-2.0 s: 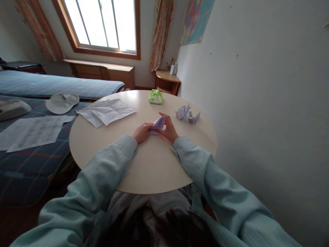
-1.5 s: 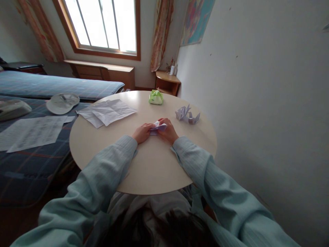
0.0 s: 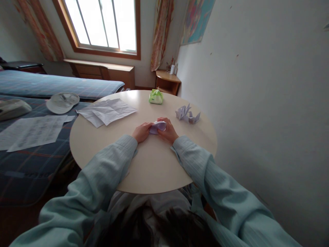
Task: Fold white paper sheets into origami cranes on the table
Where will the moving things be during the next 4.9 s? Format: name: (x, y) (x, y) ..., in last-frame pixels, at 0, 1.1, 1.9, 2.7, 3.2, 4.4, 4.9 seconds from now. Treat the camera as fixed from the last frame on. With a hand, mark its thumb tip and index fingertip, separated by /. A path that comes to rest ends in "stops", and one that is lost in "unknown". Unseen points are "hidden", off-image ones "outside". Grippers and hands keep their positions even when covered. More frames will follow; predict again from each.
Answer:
left hand: (151, 128)/(156, 126) (151, 130)/(156, 127) (151, 130)/(156, 128) (153, 126)/(156, 125) (149, 124)/(150, 125) (158, 131)/(160, 124) (158, 130)/(159, 120)
right hand: (158, 130)/(157, 122) (158, 130)/(156, 124) (158, 130)/(157, 126) (158, 125)/(160, 123) (159, 125)/(162, 121) (160, 126)/(161, 121) (165, 121)/(164, 120)

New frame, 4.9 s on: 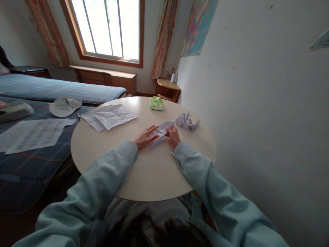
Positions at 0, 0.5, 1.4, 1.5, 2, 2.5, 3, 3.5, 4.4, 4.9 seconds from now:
partly folded white origami paper: (161, 133) (158, 132) (155, 133) stops
left hand: (158, 136)/(159, 127) (154, 132)/(150, 122) (152, 124)/(150, 121) (152, 126)/(149, 121) (151, 127)/(148, 119) (151, 127)/(152, 122) (153, 128)/(154, 124) (159, 141)/(156, 125) (151, 124)/(156, 123) (153, 129)/(157, 125)
right hand: (166, 127)/(164, 126) (163, 128)/(164, 125) (156, 134)/(160, 121) (156, 135)/(159, 121) (154, 141)/(155, 123) (154, 142)/(154, 124) (154, 139)/(154, 124) (157, 134)/(156, 125) (158, 132)/(157, 127) (159, 130)/(158, 129)

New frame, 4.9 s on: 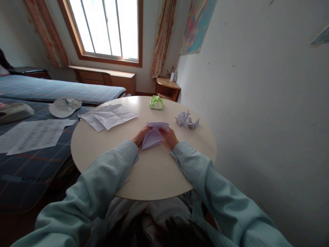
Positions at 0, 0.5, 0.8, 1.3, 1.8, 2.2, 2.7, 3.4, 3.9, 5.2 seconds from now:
left hand: (153, 128)/(157, 124) (150, 124)/(151, 121) (153, 128)/(156, 125) (150, 125)/(153, 123) (147, 124)/(150, 123) (150, 126)/(153, 127) (150, 130)/(154, 128) (155, 135)/(155, 129) (153, 130)/(153, 128) (151, 129)/(151, 130)
right hand: (159, 130)/(158, 128) (159, 132)/(154, 131) (155, 135)/(151, 131) (154, 137)/(149, 132) (172, 121)/(170, 124) (161, 125)/(162, 126) (159, 132)/(162, 126) (161, 133)/(161, 131) (158, 132)/(159, 131) (157, 131)/(158, 130)

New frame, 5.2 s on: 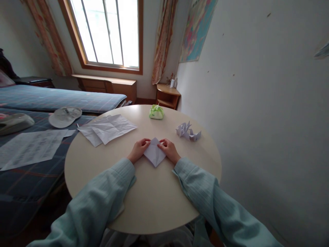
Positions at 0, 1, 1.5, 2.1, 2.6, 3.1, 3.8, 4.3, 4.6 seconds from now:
partly folded white origami paper: (155, 152) (156, 149) (156, 146) (156, 146) (158, 144) (157, 144) (156, 145) stops
left hand: (151, 143)/(151, 143) (149, 139)/(151, 136) (151, 150)/(153, 138) (150, 149)/(153, 138) (152, 146)/(155, 142) (152, 144)/(154, 142) (151, 138)/(151, 144) (151, 146)/(153, 145) (151, 146)/(153, 144)
right hand: (157, 145)/(159, 144) (161, 142)/(162, 143) (161, 140)/(159, 140) (161, 140)/(160, 140) (162, 140)/(161, 139) (162, 139)/(161, 139) (162, 146)/(161, 142) (167, 151)/(158, 144) (167, 151)/(158, 144)

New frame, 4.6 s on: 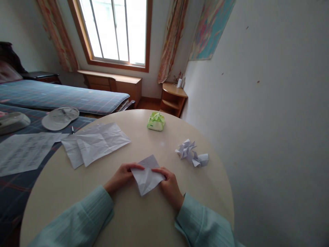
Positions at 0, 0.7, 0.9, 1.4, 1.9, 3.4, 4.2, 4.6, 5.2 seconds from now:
right hand: (161, 183)/(150, 171) (159, 182)/(150, 174) (159, 181)/(151, 173) (159, 179)/(151, 171) (159, 178)/(151, 170) (158, 178)/(151, 170) (156, 175)/(150, 169) (156, 175)/(151, 169) (153, 173)/(152, 168)

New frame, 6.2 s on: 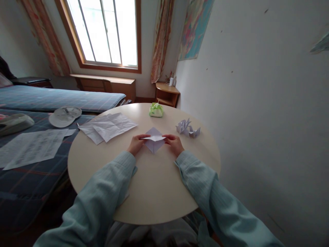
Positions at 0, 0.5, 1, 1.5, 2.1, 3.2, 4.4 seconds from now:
left hand: (149, 139)/(150, 136) (149, 140)/(151, 136) (151, 140)/(151, 138) (147, 135)/(147, 139) (144, 134)/(145, 137) (151, 143)/(151, 141) (152, 142)/(149, 147)
right hand: (163, 138)/(162, 136) (161, 140)/(160, 139) (165, 135)/(163, 139) (165, 133)/(163, 135) (162, 135)/(162, 136) (158, 143)/(157, 141) (158, 142)/(157, 142)

